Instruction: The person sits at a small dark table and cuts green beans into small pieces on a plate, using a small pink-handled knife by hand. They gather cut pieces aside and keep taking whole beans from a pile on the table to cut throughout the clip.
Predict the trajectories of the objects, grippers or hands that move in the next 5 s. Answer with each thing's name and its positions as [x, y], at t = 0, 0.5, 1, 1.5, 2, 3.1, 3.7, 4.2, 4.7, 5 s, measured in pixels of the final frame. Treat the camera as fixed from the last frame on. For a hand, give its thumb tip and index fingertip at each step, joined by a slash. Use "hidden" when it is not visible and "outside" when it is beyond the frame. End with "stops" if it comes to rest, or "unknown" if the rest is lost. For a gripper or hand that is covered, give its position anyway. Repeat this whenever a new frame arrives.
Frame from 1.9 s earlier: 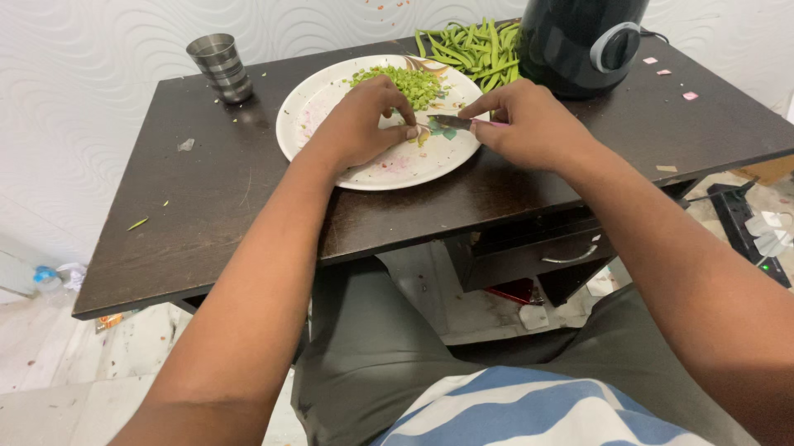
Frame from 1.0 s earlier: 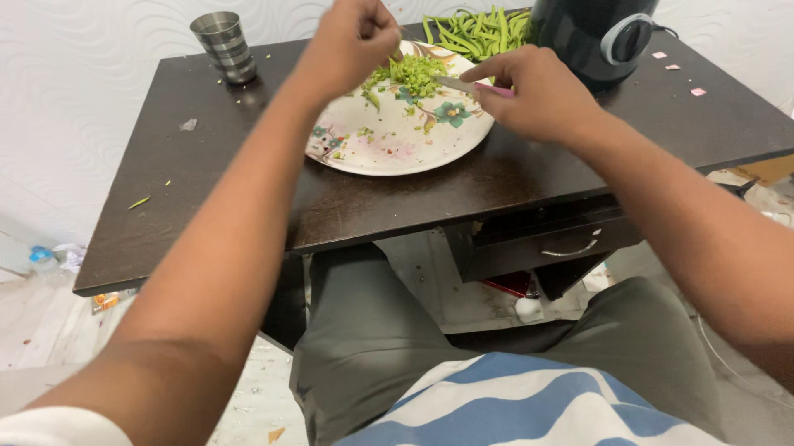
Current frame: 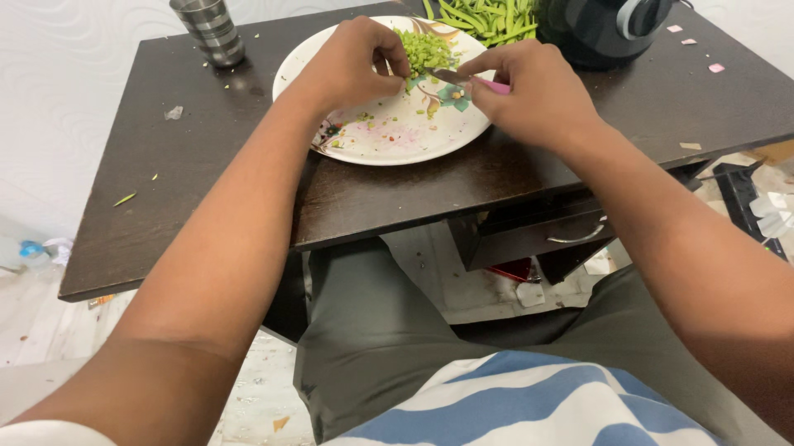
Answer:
small pink-handled knife: [473, 82] [466, 85] [448, 94] [440, 95] [441, 90] [442, 81] [438, 83] [435, 86] [427, 87] [421, 84]
short green bean piece: [369, 91] [369, 91] [369, 91] [369, 91] [369, 91] [383, 82] [394, 81] hidden hidden hidden
left hand: [395, 84]/[398, 78] [399, 82]/[387, 72] [399, 90]/[392, 80] [395, 91]/[389, 82] [373, 42]/[369, 37] [365, 83]/[372, 75] [389, 84]/[379, 78] [392, 82]/[384, 74] stops
right hand: [475, 92]/[469, 71] [464, 93]/[459, 73] [451, 101]/[444, 85] [451, 106]/[436, 95] [446, 98]/[435, 84] [447, 91]/[439, 72] [441, 90]/[432, 70] [437, 92]/[428, 76] [429, 96]/[418, 81] [432, 97]/[413, 85]

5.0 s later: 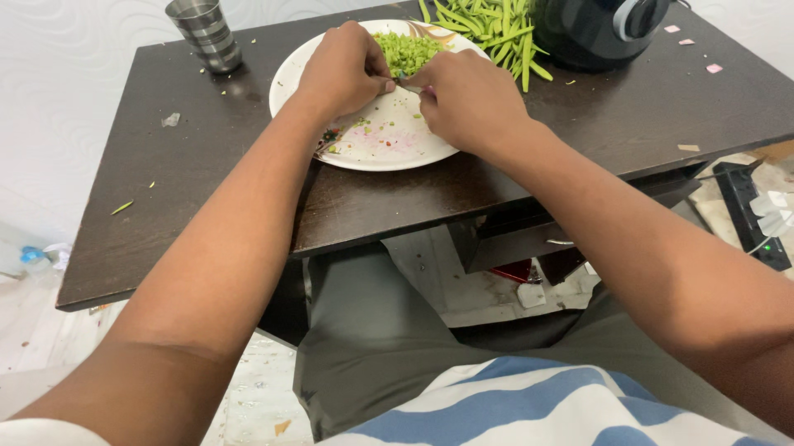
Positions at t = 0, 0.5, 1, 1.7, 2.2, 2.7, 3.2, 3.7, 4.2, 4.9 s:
small pink-handled knife: [419, 88] [429, 97] [453, 95] [478, 77] [466, 84] [443, 87] [445, 86] [441, 88] [424, 96] [433, 96]
short green bean piece: hidden hidden hidden [381, 15] [388, 81] [394, 84] [389, 91] hidden hidden hidden
left hand: [389, 85]/[384, 78] [386, 82]/[380, 76] [379, 38]/[386, 26] [376, 23]/[369, 14] [377, 92]/[379, 77] [387, 94]/[382, 81] [381, 87]/[377, 80] [378, 86]/[378, 81] [383, 86]/[381, 82] [377, 90]/[374, 81]
right hand: [430, 100]/[411, 88] [441, 107]/[428, 97] [460, 105]/[447, 89] [487, 89]/[475, 70] [471, 96]/[462, 74] [449, 96]/[436, 82] [452, 95]/[442, 75] [447, 96]/[438, 76] [423, 102]/[413, 90] [439, 104]/[432, 88]

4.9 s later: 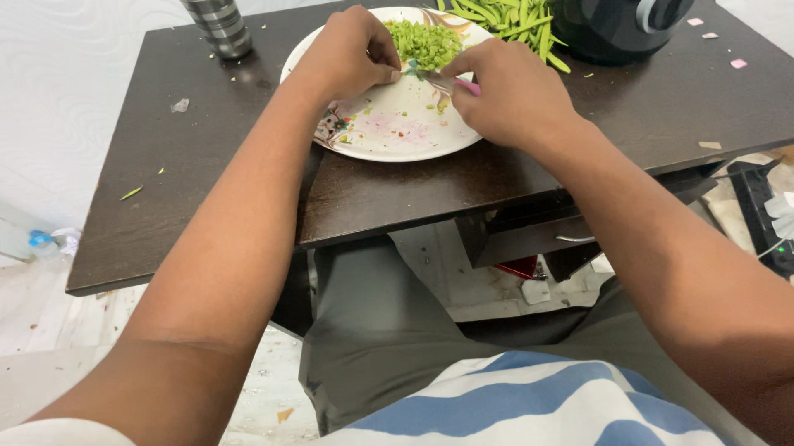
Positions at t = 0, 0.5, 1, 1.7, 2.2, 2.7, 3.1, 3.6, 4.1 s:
small pink-handled knife: [453, 83] [447, 78] [436, 80] [445, 79] [433, 85] [424, 77] [460, 100] [455, 90] [460, 67]
right hand: [459, 92]/[452, 75] [449, 87]/[442, 71] [437, 88]/[426, 73] [448, 88]/[439, 72] [439, 95]/[427, 82] [439, 92]/[425, 87] [472, 108]/[455, 99] [460, 101]/[453, 80] [468, 81]/[462, 59]

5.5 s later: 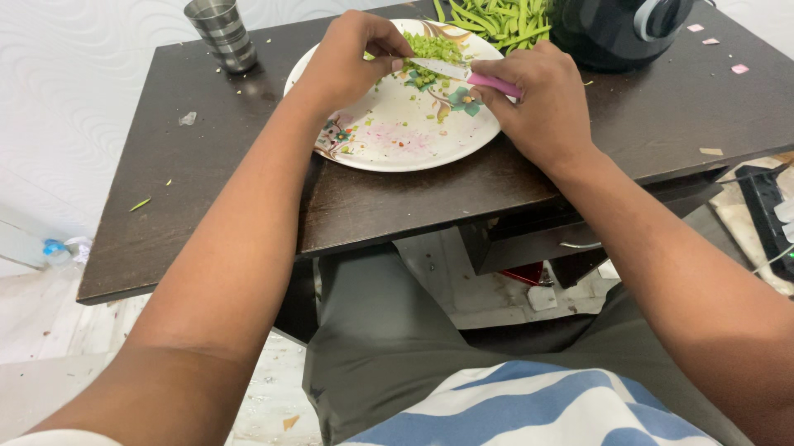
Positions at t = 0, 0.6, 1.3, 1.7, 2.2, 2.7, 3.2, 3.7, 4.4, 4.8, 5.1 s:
small pink-handled knife: [469, 76] [469, 77] [477, 75] [479, 74] [480, 75] [474, 71] [469, 70] [448, 86] [438, 97] [425, 99] [420, 98]
short green bean piece: [404, 62] [413, 63] [410, 51] [407, 52] [403, 52] [392, 46] [395, 65] [406, 88] [402, 94] hidden hidden
left hand: [400, 64]/[405, 55] [408, 65]/[411, 56] [407, 61]/[411, 27] [405, 55]/[403, 44] [401, 55]/[400, 46] [394, 52]/[388, 37] [392, 73]/[392, 56] [400, 97]/[394, 84] [394, 98]/[387, 89] stops
right hand: [479, 95]/[480, 75] [476, 88]/[479, 75] [474, 74]/[480, 62] [478, 73]/[482, 58] [481, 73]/[483, 61] [478, 77]/[475, 57] [475, 78]/[471, 55] [451, 89]/[443, 68] [444, 110]/[435, 89] [436, 110]/[419, 96] [432, 114]/[413, 100]

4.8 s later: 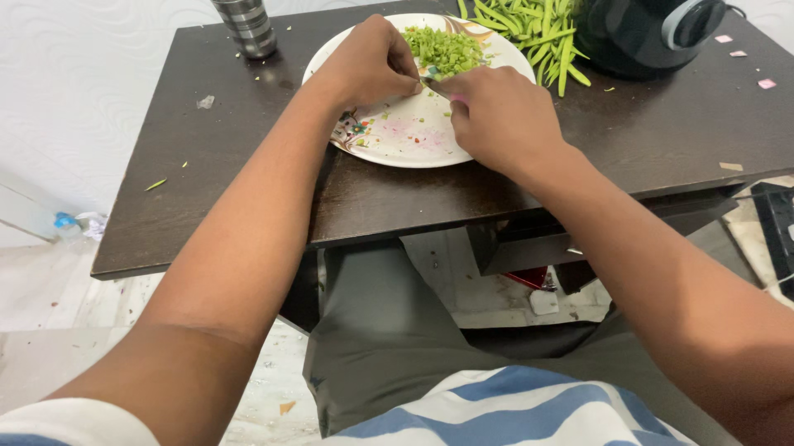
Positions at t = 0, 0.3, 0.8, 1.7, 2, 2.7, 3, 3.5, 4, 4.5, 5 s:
small pink-handled knife: [447, 92] [441, 91] [467, 106] [463, 88] [464, 86] [456, 87] [458, 88] [463, 94] [479, 91] [477, 87] [471, 88]
left hand: [411, 87]/[407, 80] [409, 89]/[402, 81] [410, 87]/[406, 81] [407, 79]/[407, 72] [408, 81]/[407, 71] [407, 80]/[407, 70] [409, 81]/[407, 71] [411, 85]/[406, 79] [410, 79]/[413, 74] [421, 84]/[417, 77] [424, 77]/[417, 71]
right hand: [457, 104]/[440, 89] [453, 108]/[434, 93] [478, 113]/[466, 103] [474, 97]/[456, 83] [476, 97]/[456, 80] [469, 99]/[447, 86] [470, 100]/[446, 85] [468, 105]/[459, 88] [486, 101]/[476, 80] [486, 98]/[480, 81] [480, 100]/[463, 82]

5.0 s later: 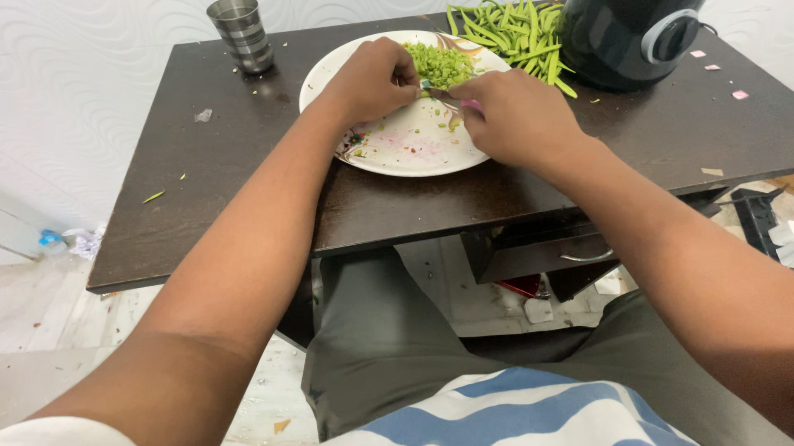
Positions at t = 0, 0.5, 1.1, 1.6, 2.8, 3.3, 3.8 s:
small pink-handled knife: [459, 102] [443, 102] [471, 80] outside [429, 26] [424, 5] [386, 11]
left hand: [413, 91]/[407, 86] [412, 94]/[408, 90] [402, 73]/[394, 70] [381, 65]/[387, 57] [341, 46]/[375, 23] [377, 17]/[378, 32] [398, 24]/[399, 47]
right hand: [468, 112]/[452, 96] [455, 115]/[443, 102] [475, 93]/[467, 68] [487, 8]/[511, 5] [435, 25]/[456, 21] [430, 1]/[427, 24] [426, 7]/[431, 19]

